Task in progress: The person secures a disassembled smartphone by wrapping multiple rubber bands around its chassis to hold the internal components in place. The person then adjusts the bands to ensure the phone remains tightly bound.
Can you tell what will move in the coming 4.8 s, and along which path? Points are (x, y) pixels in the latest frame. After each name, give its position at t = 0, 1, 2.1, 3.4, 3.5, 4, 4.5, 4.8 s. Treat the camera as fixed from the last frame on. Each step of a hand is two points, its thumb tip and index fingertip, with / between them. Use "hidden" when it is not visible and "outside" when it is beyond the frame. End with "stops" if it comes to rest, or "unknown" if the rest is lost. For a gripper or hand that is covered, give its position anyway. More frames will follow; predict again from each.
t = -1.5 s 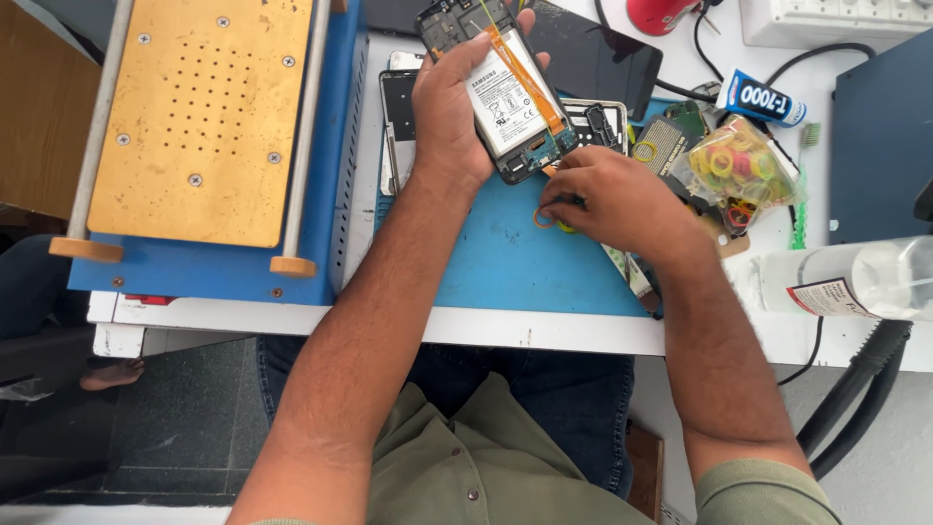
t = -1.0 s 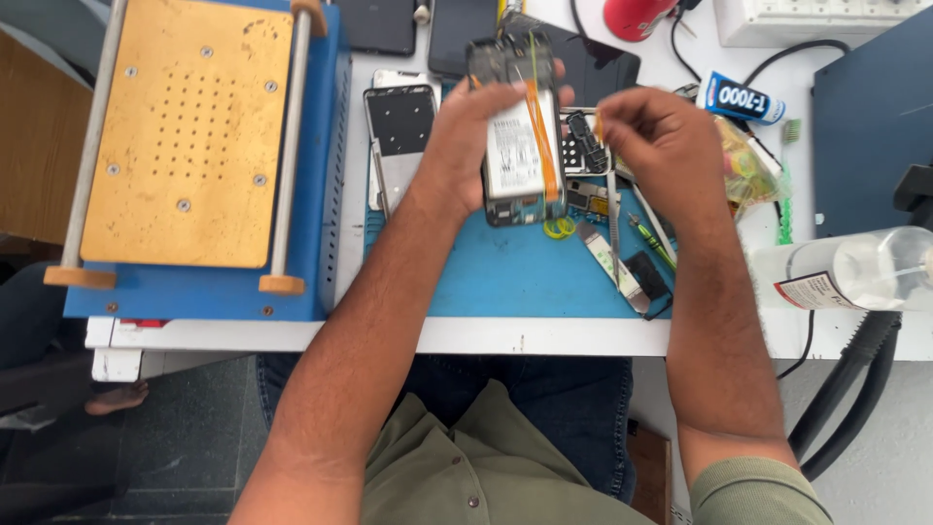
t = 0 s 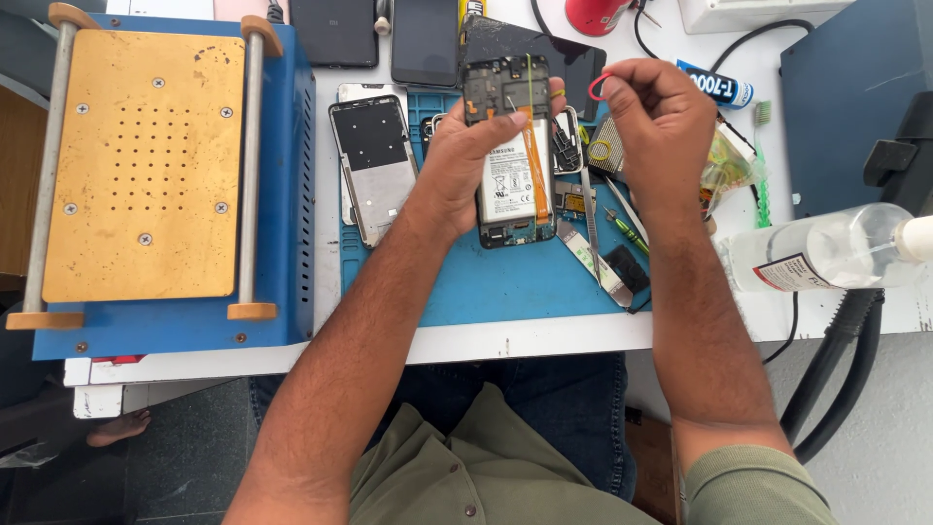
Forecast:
opened Samsung smartphone with exposed battery: (510, 152) (512, 153) (529, 172) (454, 111) (456, 111) (464, 113) (466, 114) (459, 111)
red rubber band: (598, 88) (562, 223) stops
yellow rubber band: (577, 105) (567, 106) (576, 92) (511, 153) (511, 152) (486, 101) stops
left hand: (524, 121)/(535, 86) (516, 117)/(527, 94) (551, 150)/(550, 123) (437, 67)/(437, 32) (441, 68)/(438, 31) (447, 73)/(447, 27) (454, 73)/(450, 34) (444, 71)/(437, 34)
right hand: (606, 81)/(605, 73) (574, 115)/(578, 106) (586, 98)/(592, 93) (548, 211)/(540, 206) (550, 211)/(541, 206) (534, 204)/(531, 186) (546, 182)/(521, 107) (528, 200)/(518, 102)

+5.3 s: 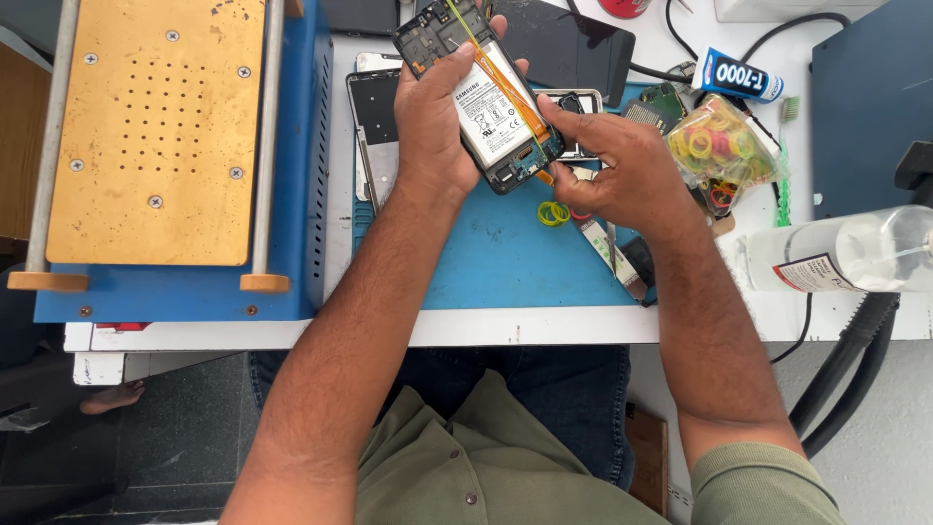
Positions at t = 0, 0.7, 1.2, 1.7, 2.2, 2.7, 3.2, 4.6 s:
left hand: (464, 50)/(461, 18) (468, 48)/(459, 11) (486, 57)/(451, 14) (494, 60)/(463, 18) (476, 49)/(466, 20) (465, 43)/(444, 15) (503, 66)/(464, 22) (483, 55)/(464, 21)
right hand: (553, 173)/(541, 97) (557, 153)/(545, 95) (540, 137)/(544, 128) (539, 143)/(550, 138) (562, 147)/(571, 141) (544, 143)/(547, 136) (536, 145)/(544, 141) (551, 154)/(561, 142)

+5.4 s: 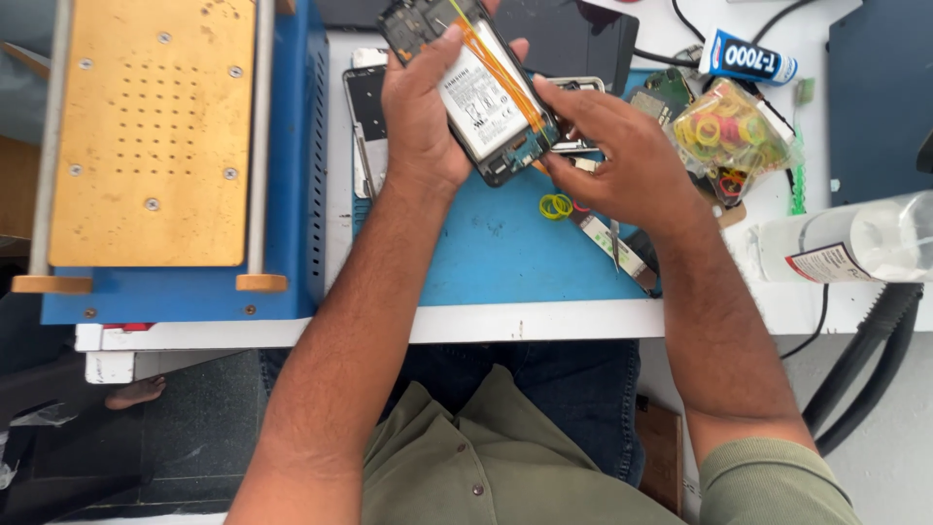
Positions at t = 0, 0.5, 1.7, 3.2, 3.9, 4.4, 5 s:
opened Samsung smartphone with exposed battery: (469, 85) (477, 84) (594, 111) (518, 102) (513, 118) (520, 134) (498, 115)
yellow rubber band: (494, 71) (501, 69) (582, 93) (491, 103) (489, 121) (495, 136) (474, 129)
yellow rubber band: (560, 206) (560, 206) hidden hidden (588, 171) (606, 118) (582, 136)
left hand: (453, 32)/(461, 2) (460, 35)/outside (517, 46)/(600, 94) (506, 72)/(519, 69) (517, 88)/(456, 5) (538, 108)/(550, 97) (497, 73)/(512, 61)
right hand: (543, 163)/(539, 78) (552, 166)/(546, 93) (670, 44)/(668, 22) (567, 199)/(561, 185) (591, 169)/(585, 156) (615, 112)/(616, 100) (581, 139)/(559, 119)

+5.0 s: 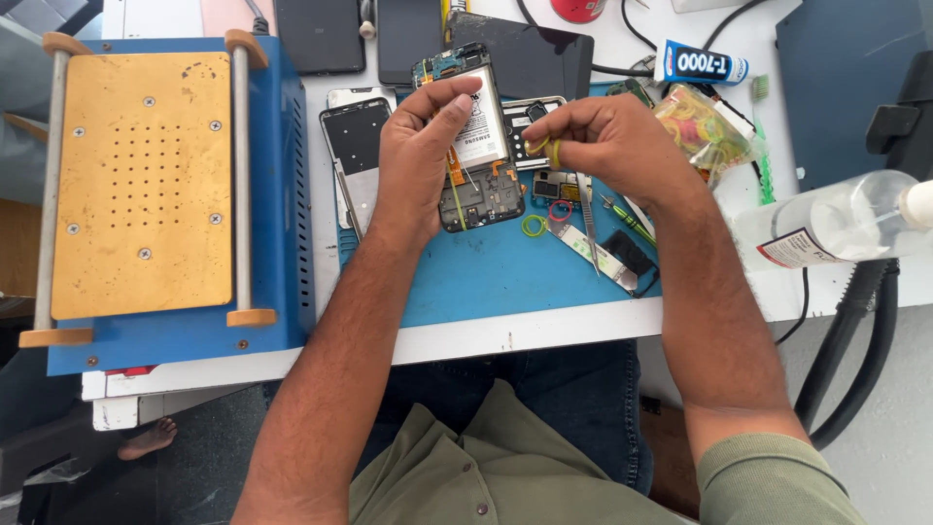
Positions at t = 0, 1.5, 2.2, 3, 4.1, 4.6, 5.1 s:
opened Samsung smartphone with exposed battery: (469, 139) (511, 192) (515, 196) (501, 188) (517, 191) (517, 195) (515, 200)
yellow rubber band: (448, 153) (484, 187) (490, 192) (472, 186) (493, 203) (494, 210) (494, 220)
yellow rubber band: (551, 150) hidden hidden (572, 115) (571, 110) (560, 122) (558, 131)
left hand: (463, 100)/(477, 88) (517, 145)/(518, 131) (529, 154)/(528, 139) (505, 150)/(509, 123) (521, 122)/(529, 130) (524, 123)/(531, 123) (530, 134)/(535, 101)
right hand: (551, 153)/(529, 136) (547, 108)/(561, 98) (545, 116)/(538, 86) (597, 94)/(572, 116) (562, 116)/(547, 95) (546, 122)/(547, 113) (546, 140)/(545, 122)

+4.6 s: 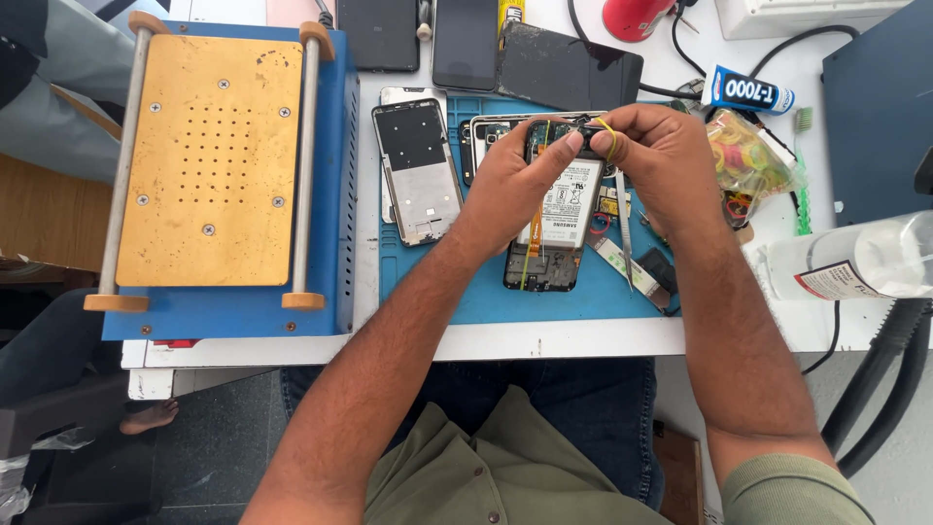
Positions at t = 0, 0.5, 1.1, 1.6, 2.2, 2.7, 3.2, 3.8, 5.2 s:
opened Samsung smartphone with exposed battery: (558, 206) (557, 211) (558, 207) (563, 205) (562, 195) (536, 152) (520, 140) stops
yellow rubber band: (534, 219) (533, 229) (532, 233) (539, 212) (541, 213) (516, 178) (506, 169) (506, 162) (502, 160)
yellow rubber band: (608, 139) (605, 146) (600, 160) (607, 150) (611, 141) (579, 137) (562, 127) (556, 139) (545, 138)
left hand: (575, 137)/(578, 137) (581, 147)/(584, 115) (580, 142)/(588, 123) (574, 147)/(587, 144) (584, 149)/(600, 121) (526, 102)/(536, 58) (503, 93)/(509, 44) (506, 94)/(518, 48) (505, 96)/(509, 50)
right hand: (595, 137)/(594, 129) (592, 155)/(593, 137) (580, 176)/(579, 165) (589, 153)/(576, 139) (599, 146)/(584, 140) (580, 187)/(572, 185) (575, 201)/(563, 203) (563, 189)/(558, 188) (575, 160)/(559, 147)

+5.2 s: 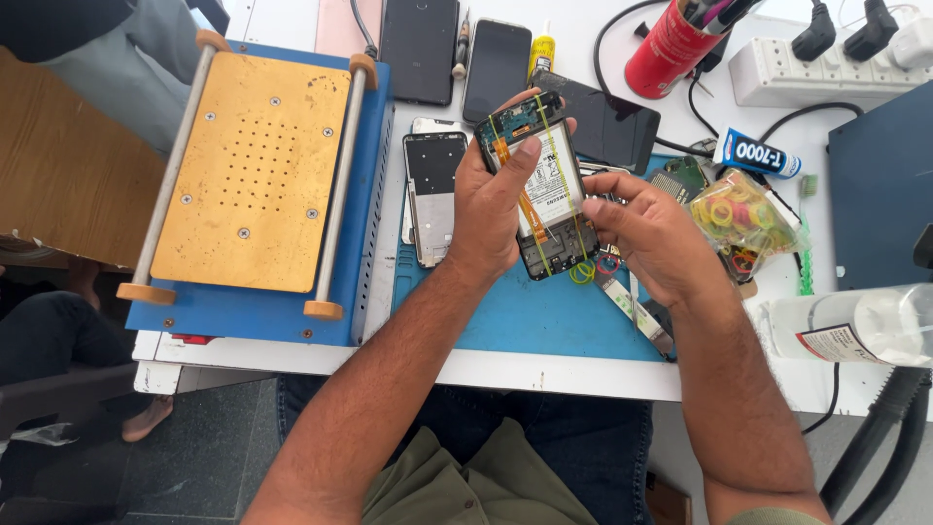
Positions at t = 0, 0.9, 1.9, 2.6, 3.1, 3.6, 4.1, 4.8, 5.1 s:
opened Samsung smartphone with exposed battery: (539, 185) (537, 180) (550, 197) (546, 193) (585, 193) (596, 196) (588, 165) stops
yellow rubber band: (522, 197) (517, 193) (532, 207) (530, 210) (542, 203) (554, 197) (566, 190) (583, 188) (581, 185)
yellow rubber band: (564, 181) (560, 173) (573, 191) (570, 183) (619, 182) (630, 184) (599, 154) stops
left hand: (531, 140)/(538, 98) (520, 134)/(525, 89) (549, 152)/(552, 113) (537, 141)/(556, 121) (595, 217)/(608, 174) (597, 209)/(617, 175) (517, 144)/(555, 113) (512, 154)/(548, 126) (504, 143)/(548, 118)
right hand: (591, 203)/(576, 189) (616, 199)/(592, 192) (585, 213)/(583, 174) (574, 231)/(566, 204) (593, 209)/(595, 193) (595, 212)/(601, 193) (611, 195)/(628, 161) (614, 180)/(637, 146) (616, 179)/(635, 144)

